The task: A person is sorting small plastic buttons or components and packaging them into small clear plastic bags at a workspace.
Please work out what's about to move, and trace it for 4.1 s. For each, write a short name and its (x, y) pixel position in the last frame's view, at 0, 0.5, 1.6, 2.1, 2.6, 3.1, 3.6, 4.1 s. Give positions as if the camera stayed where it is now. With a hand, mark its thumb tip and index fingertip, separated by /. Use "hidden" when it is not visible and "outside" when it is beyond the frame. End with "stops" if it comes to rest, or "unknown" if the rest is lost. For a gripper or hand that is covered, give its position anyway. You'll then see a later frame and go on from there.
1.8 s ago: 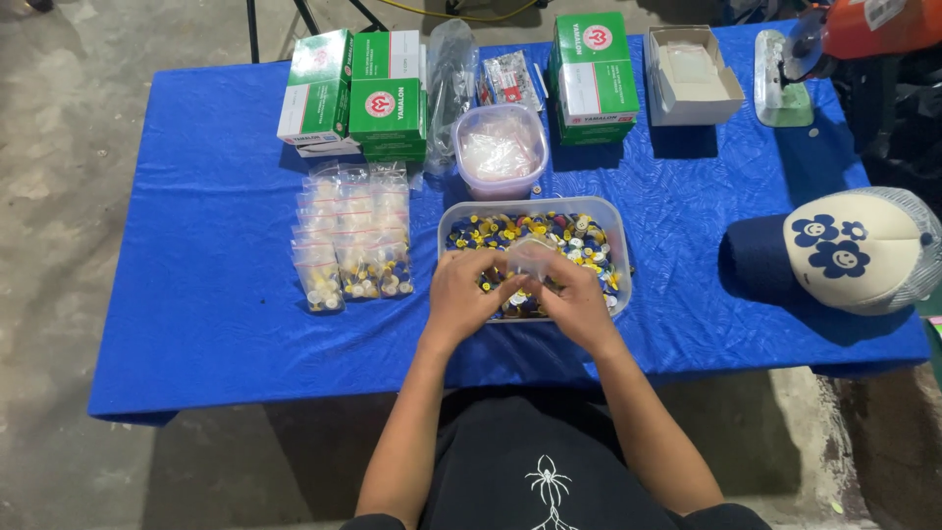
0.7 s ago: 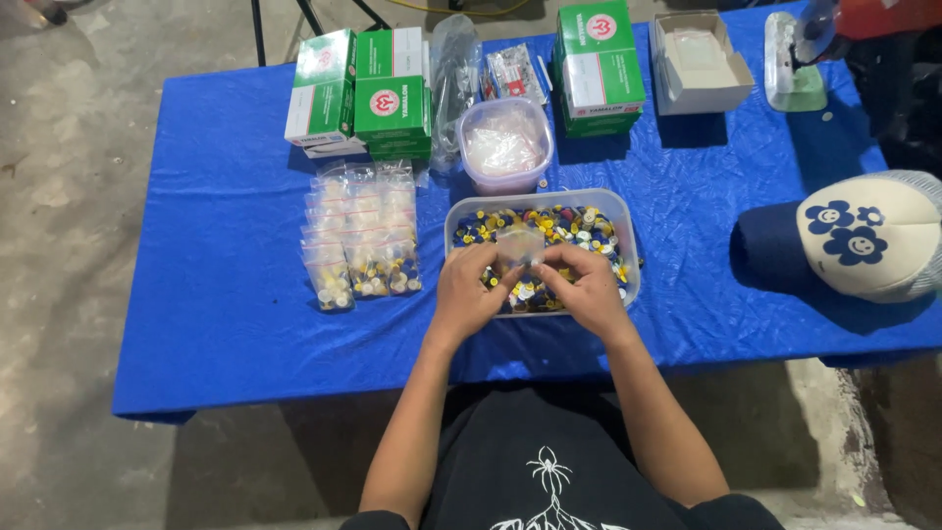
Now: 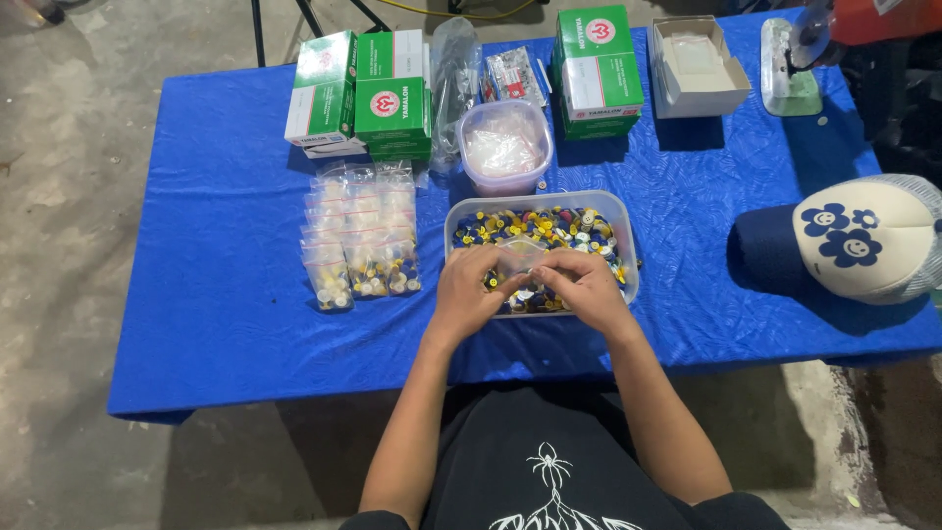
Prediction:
small clear zip bag: (520, 259) (521, 263) (503, 254) (491, 259) (496, 259) (498, 261) (496, 268) (478, 254)
left hand: (531, 279)/(511, 273) (533, 277)/(508, 281) (514, 258)/(500, 259) (504, 255)/(490, 268) (509, 256)/(493, 264) (510, 257)/(495, 261) (518, 265)/(508, 257) (493, 247)/(488, 244)
right hand: (532, 271)/(529, 275) (537, 265)/(531, 279) (547, 257)/(537, 243) (564, 244)/(551, 225) (528, 238)/(527, 238) (535, 227)/(530, 231) (517, 246)/(509, 255) (503, 273)/(498, 233)

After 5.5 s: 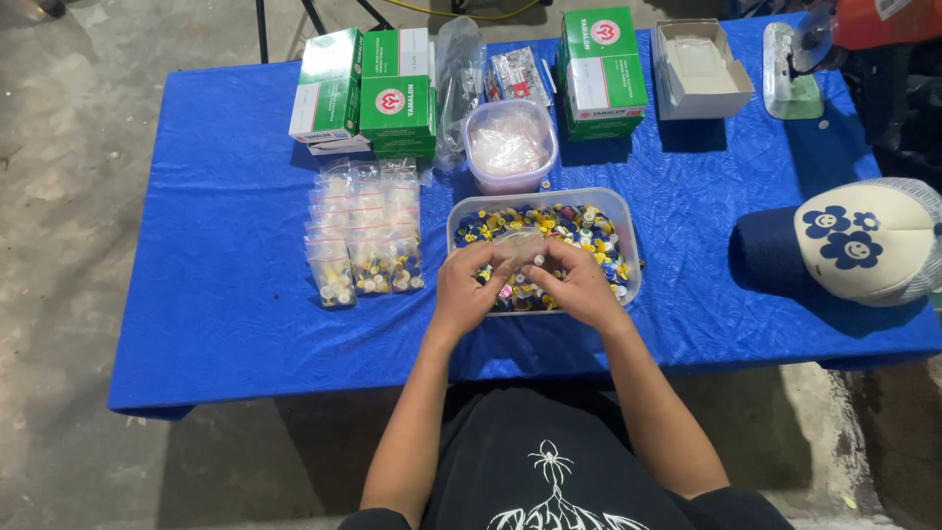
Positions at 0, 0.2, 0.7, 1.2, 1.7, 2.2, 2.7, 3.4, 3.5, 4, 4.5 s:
small clear zip bag: (518, 250) (529, 245) (533, 243) (532, 241) (536, 246) (538, 247) (541, 250) (539, 250) (540, 246) (543, 249) (541, 255)
right hand: (519, 265)/(520, 261) (521, 266)/(524, 263) (526, 269)/(525, 262) (524, 267)/(527, 266) (519, 270)/(519, 263) (519, 273)/(517, 268) (514, 275)/(514, 270) (520, 270)/(515, 268) (523, 266)/(519, 262) (525, 269)/(530, 270) (524, 268)/(526, 280)

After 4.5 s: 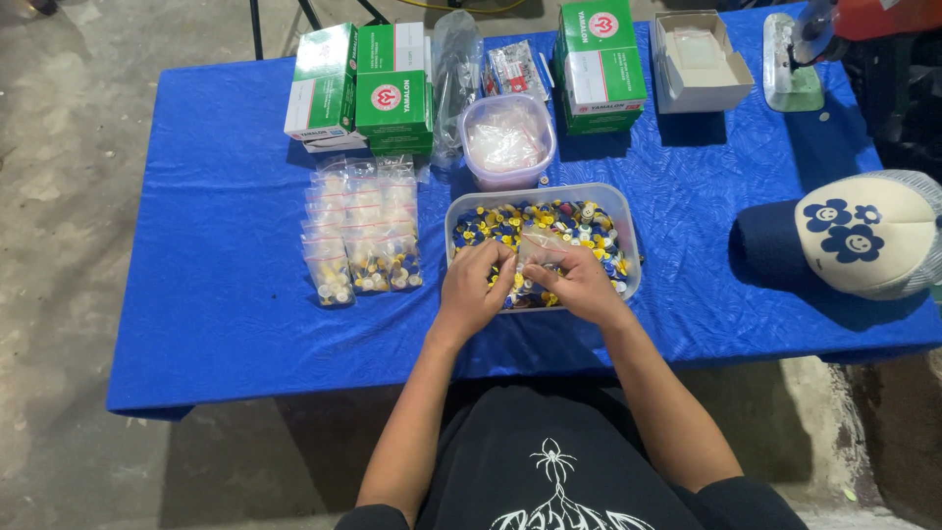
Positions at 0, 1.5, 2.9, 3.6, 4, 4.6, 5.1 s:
small clear zip bag: (540, 252) (480, 238) (498, 239) (520, 259) (515, 248) (513, 245) (523, 238)
left hand: (517, 260)/(511, 269) (464, 223)/(469, 227) (519, 257)/(501, 202) (551, 277)/(529, 228) (539, 259)/(518, 221) (509, 261)/(512, 211) (539, 262)/(527, 227)
right hand: (523, 265)/(525, 277) (529, 261)/(517, 247) (540, 243)/(533, 231) (537, 248)/(526, 232) (542, 253)/(526, 219) (539, 253)/(530, 216) (538, 248)/(531, 235)

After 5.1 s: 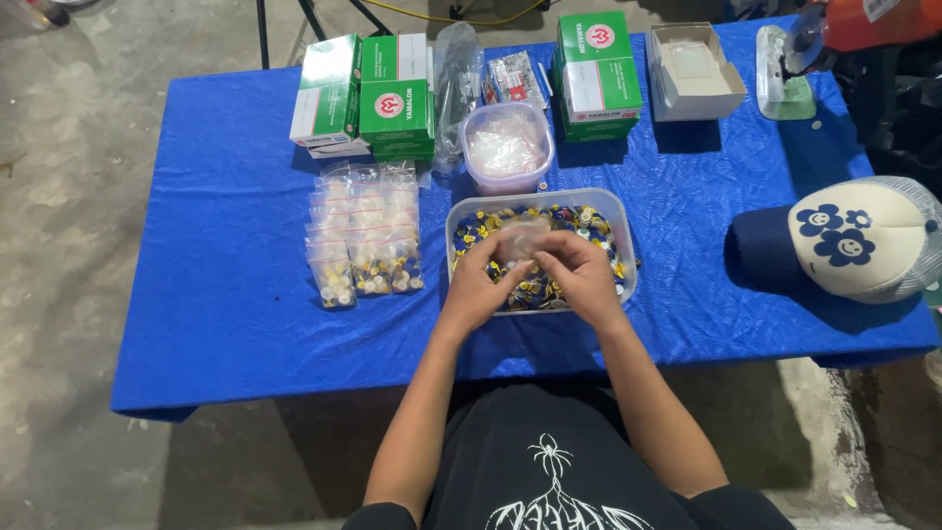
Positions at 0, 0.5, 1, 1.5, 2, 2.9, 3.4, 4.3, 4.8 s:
small clear zip bag: (521, 241) (502, 229) (473, 237) (479, 237) (500, 251) (504, 262) (519, 264) (517, 262) (498, 248)
handful of yellow and blue buttons: hidden hidden hidden hidden hidden (559, 240) (574, 224) hidden hidden
left hand: (537, 265)/(525, 230) (509, 238)/(507, 251) (492, 240)/(497, 235) (486, 243)/(488, 211) (528, 262)/(515, 221) (545, 281)/(516, 241) (549, 282)/(522, 256) (547, 278)/(518, 257) (509, 243)/(506, 221)
right hand: (536, 251)/(529, 238) (529, 259)/(524, 229) (554, 247)/(544, 229) (503, 256)/(515, 229) (525, 236)/(511, 216) (566, 225)/(553, 222) (588, 204)/(572, 203) (538, 224)/(510, 212) (533, 264)/(524, 235)

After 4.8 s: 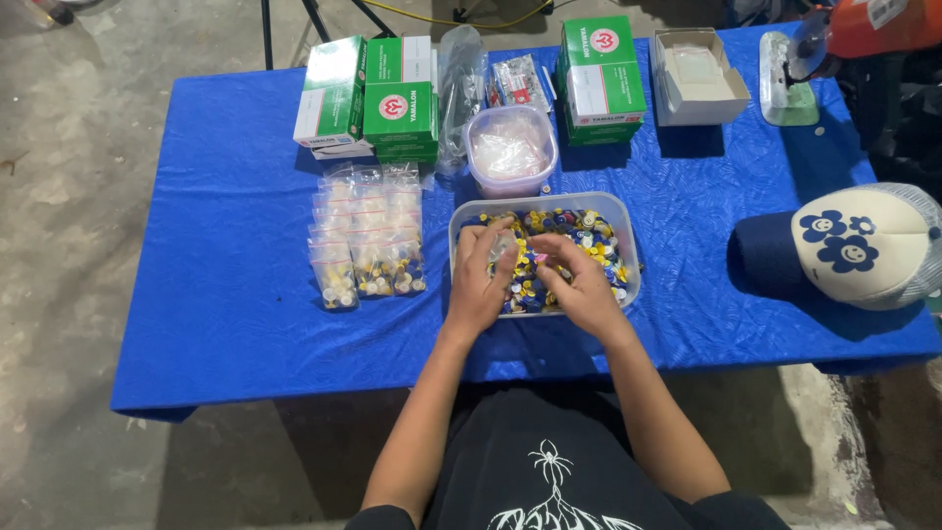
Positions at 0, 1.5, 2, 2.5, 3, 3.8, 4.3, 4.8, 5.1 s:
small clear zip bag: (502, 250) (531, 250) (533, 239) (543, 244) (539, 245) (543, 251) (532, 253) (373, 269) (371, 279)
left hand: (514, 245)/(511, 224) (539, 271)/(516, 225) (531, 263)/(509, 268) (542, 269)/(532, 257) (535, 267)/(521, 267) (536, 264)/(534, 255) (528, 264)/(529, 254) (377, 277)/(361, 262) (369, 276)/(351, 259)
right hand: (537, 267)/(528, 238) (540, 273)/(543, 238) (532, 268)/(532, 261) (545, 268)/(539, 261) (543, 258)/(544, 259) (551, 247)/(547, 245) (557, 244)/(551, 230) stops

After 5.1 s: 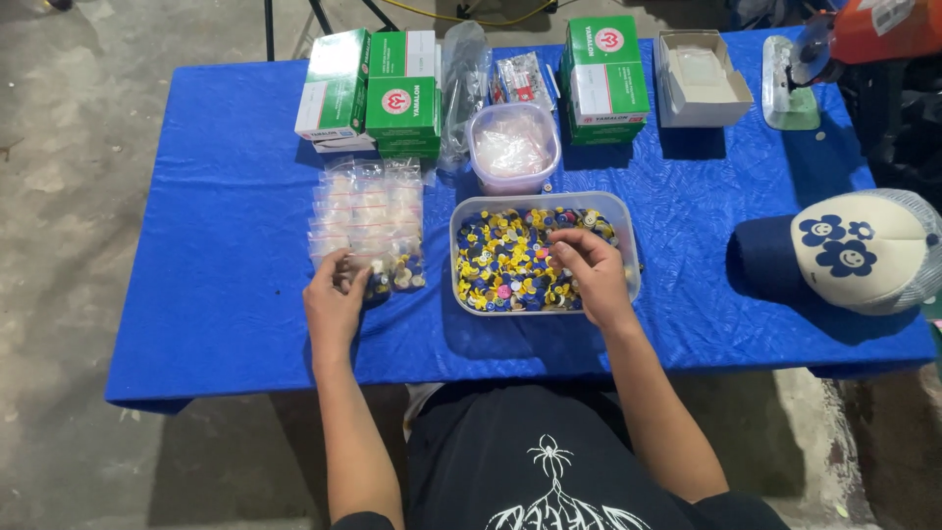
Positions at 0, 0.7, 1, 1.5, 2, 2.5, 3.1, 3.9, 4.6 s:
left hand: (369, 271)/(351, 254) (390, 287)/(359, 263) (385, 288)/(360, 262) (372, 279)/(342, 256) (481, 223)/(469, 194) (540, 186)/(531, 141) (524, 269)/(528, 263) (522, 262)/(509, 232) (521, 256)/(506, 231)

